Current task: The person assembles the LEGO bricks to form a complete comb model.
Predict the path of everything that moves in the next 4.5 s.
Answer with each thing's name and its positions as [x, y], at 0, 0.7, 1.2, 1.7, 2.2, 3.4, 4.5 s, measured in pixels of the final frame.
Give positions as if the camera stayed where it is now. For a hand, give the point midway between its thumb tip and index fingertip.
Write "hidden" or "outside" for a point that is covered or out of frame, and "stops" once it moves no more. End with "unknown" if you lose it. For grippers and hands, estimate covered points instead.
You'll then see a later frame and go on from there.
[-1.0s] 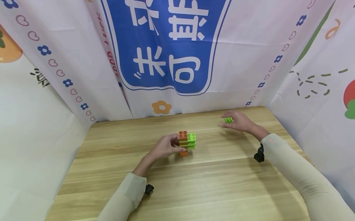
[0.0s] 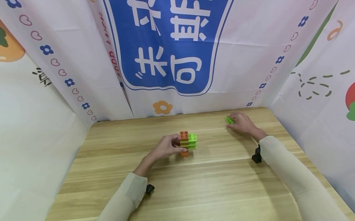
flat lime-green LEGO plate: [230, 121] [230, 121] [230, 123] [229, 125] [225, 124] [207, 124] [189, 133]
right hand: [222, 121] [223, 121] [224, 123] [224, 125] [220, 124] [202, 125] [184, 134]

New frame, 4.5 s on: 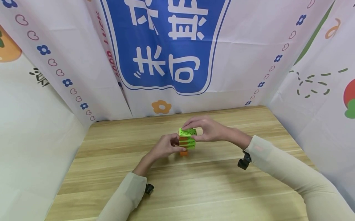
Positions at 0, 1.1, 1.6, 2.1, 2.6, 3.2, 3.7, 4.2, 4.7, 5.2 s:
flat lime-green LEGO plate: [187, 132] [187, 132] [187, 133] [187, 133] [187, 132] [187, 124] [185, 116] [183, 114] [182, 114] [182, 116]
orange and green LEGO comb assembly: [186, 143] [186, 143] [186, 144] [185, 144] [185, 143] [185, 138] [184, 132] [183, 129] stops
left hand: [180, 147] [179, 147] [180, 146] [180, 146] [179, 146] [179, 139] [176, 133] [175, 131] stops
right hand: [182, 134] [179, 135] [179, 135] [179, 135] [183, 136] [184, 128] [183, 120] [180, 117] [180, 116] [179, 119]

